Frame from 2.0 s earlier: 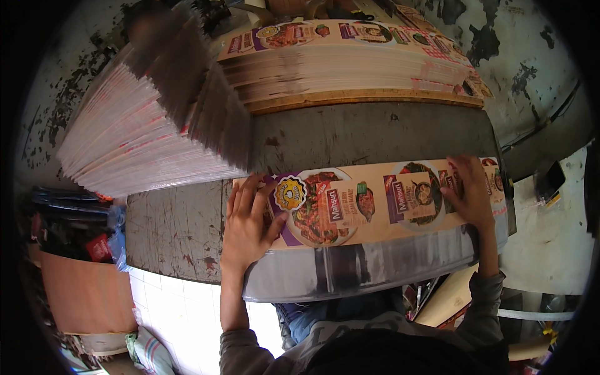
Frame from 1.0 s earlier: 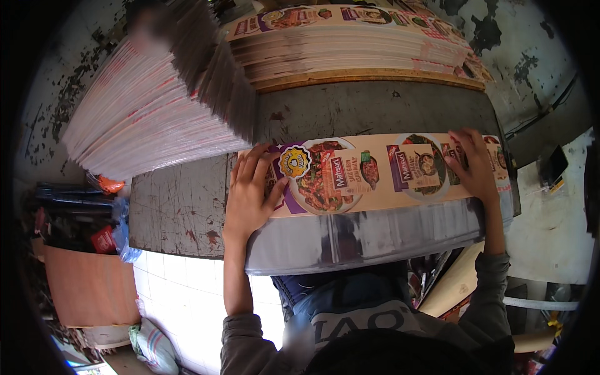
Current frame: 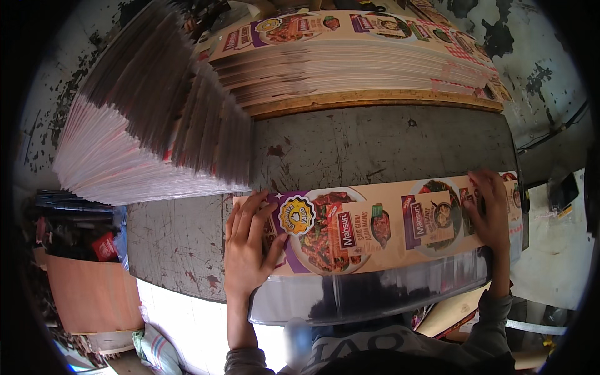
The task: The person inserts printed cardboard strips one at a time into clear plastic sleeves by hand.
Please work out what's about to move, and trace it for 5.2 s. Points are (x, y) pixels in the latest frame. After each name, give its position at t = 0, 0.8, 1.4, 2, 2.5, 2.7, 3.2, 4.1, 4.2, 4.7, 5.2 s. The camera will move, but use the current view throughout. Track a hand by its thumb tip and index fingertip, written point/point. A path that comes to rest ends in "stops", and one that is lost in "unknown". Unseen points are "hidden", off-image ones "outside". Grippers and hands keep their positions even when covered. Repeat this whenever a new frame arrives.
left hand: (283, 235)/(271, 207) (280, 232)/(270, 206) (284, 232)/(264, 199) (289, 235)/(266, 211) (289, 237)/(266, 214) (289, 237)/(267, 217) (288, 233)/(257, 196) (276, 222)/(259, 197) stops
right hand: (468, 202)/(475, 174) (470, 200)/(475, 174) (472, 198)/(475, 172) (473, 205)/(484, 184) (472, 210)/(483, 188) (475, 207)/(483, 189) (475, 199)/(482, 171) stops

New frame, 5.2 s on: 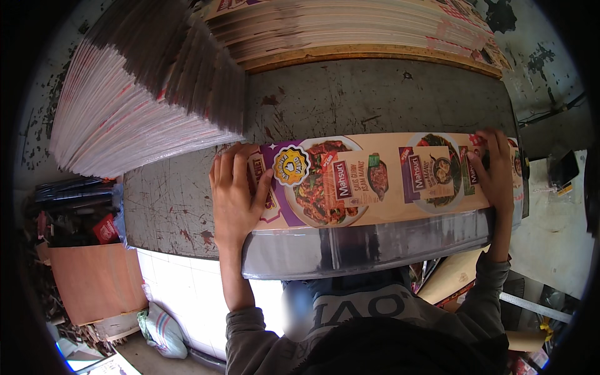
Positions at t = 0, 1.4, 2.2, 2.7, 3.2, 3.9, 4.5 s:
printed cardboard strip: (379, 178) (379, 188) (378, 187) (378, 188) (379, 192) (379, 196) (379, 202)
right hand: (472, 153)/(481, 133) (472, 150)/(483, 138) (499, 169)/(507, 143) (500, 166)/(507, 143) (499, 165)/(506, 146) stops

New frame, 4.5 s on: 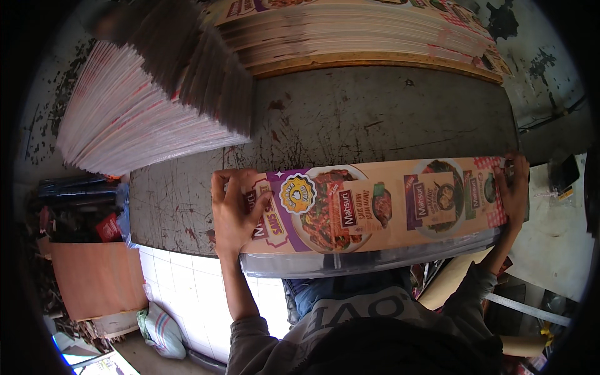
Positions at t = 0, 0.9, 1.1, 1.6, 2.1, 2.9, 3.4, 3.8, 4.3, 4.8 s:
printed cardboard strip: (382, 206) (382, 208) (382, 208) (382, 209) (383, 210) (383, 214) (382, 218) stops
clear plastic sleeve: (380, 242) (381, 230) (382, 229) (382, 222) stops
left hand: (266, 196)/(252, 174) (264, 195)/(256, 180) (266, 197)/(256, 181) (263, 196)/(250, 189) (261, 194)/(251, 191) (259, 192)/(251, 189) (257, 192)/(250, 191) (257, 191)/(249, 189) stops

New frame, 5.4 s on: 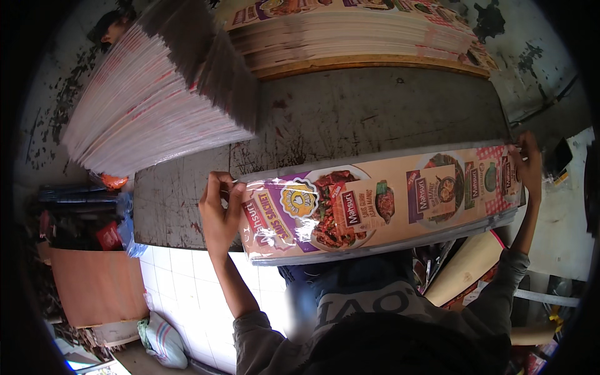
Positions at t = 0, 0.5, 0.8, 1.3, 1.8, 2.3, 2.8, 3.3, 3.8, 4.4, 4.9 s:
printed cardboard strip: (384, 202) (380, 248) (390, 133) (377, 102) (377, 99) (379, 99) (375, 103) (377, 100) (378, 102) (379, 99) (376, 95)
clear plastic sleeve: (384, 201) (380, 246) (391, 129) (377, 101) (377, 97) (379, 98) (375, 101) (377, 98) (378, 101) (379, 97) (376, 93)
left hand: (239, 184)/(231, 182) (231, 224)/(211, 205) (221, 121)/(204, 100) (297, 153)/(302, 132) (277, 138)/(291, 121) (282, 138)/(288, 118) (277, 139)/(290, 118) (274, 139)/(290, 119) (276, 136)/(289, 120) stops
right hand: (513, 146)/(520, 144) (525, 189)/(525, 175) (536, 115)/(533, 105) (464, 95)/(466, 86) (444, 125)/(437, 89) (341, 86)/(348, 68) (319, 78)/(327, 73) (318, 72)/(330, 72) (343, 75)/(357, 69) (445, 71)/(452, 71) (438, 43)/(439, 29)

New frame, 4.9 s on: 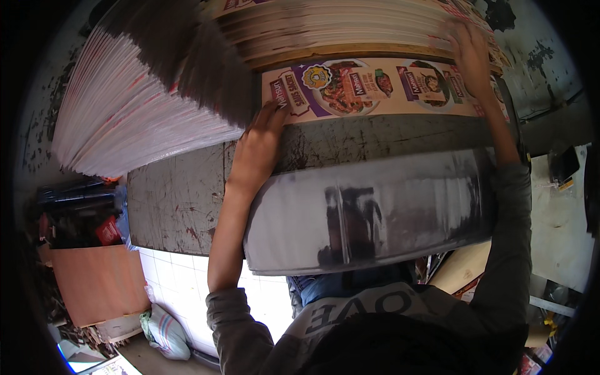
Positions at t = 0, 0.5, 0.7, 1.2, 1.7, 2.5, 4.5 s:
printed cardboard strip: hidden hidden hidden outside (407, 41) (382, 210) (343, 130)
clear plastic sleeve: (382, 211) (382, 211) (382, 211) (382, 211) (382, 211) (382, 211) (374, 226)
left hand: (273, 130)/(285, 110) (285, 130)/(288, 117) (284, 129)/(288, 106) (286, 146)/(290, 120) (276, 198)/(250, 165) (276, 209)/(271, 194) (233, 196)/(232, 186)
right hand: (450, 33)/(452, 19) (413, 11)/outside (415, 9)/outside (423, 13)/outside (499, 104)/(488, 73) (457, 176)/(473, 143) (441, 97)/(457, 93)

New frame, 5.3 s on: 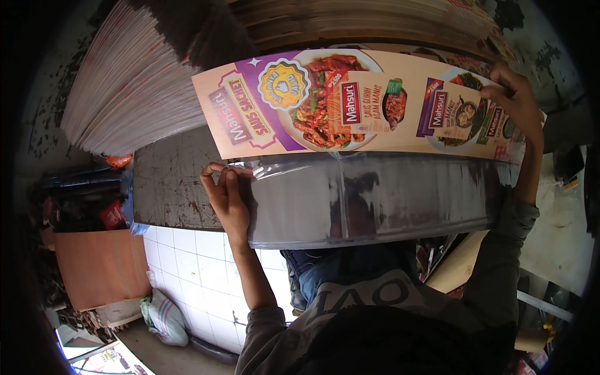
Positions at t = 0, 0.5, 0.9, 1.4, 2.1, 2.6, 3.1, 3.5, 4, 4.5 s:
right hand: (482, 89)/(498, 89) (486, 92)/(504, 93) (489, 94)/(502, 95) (490, 93)/(503, 94) (490, 91)/(502, 94) (488, 97)/(501, 96) (490, 97)/(501, 95) (481, 92)/(490, 83) (479, 97)/(486, 76) (476, 92)/(476, 67)

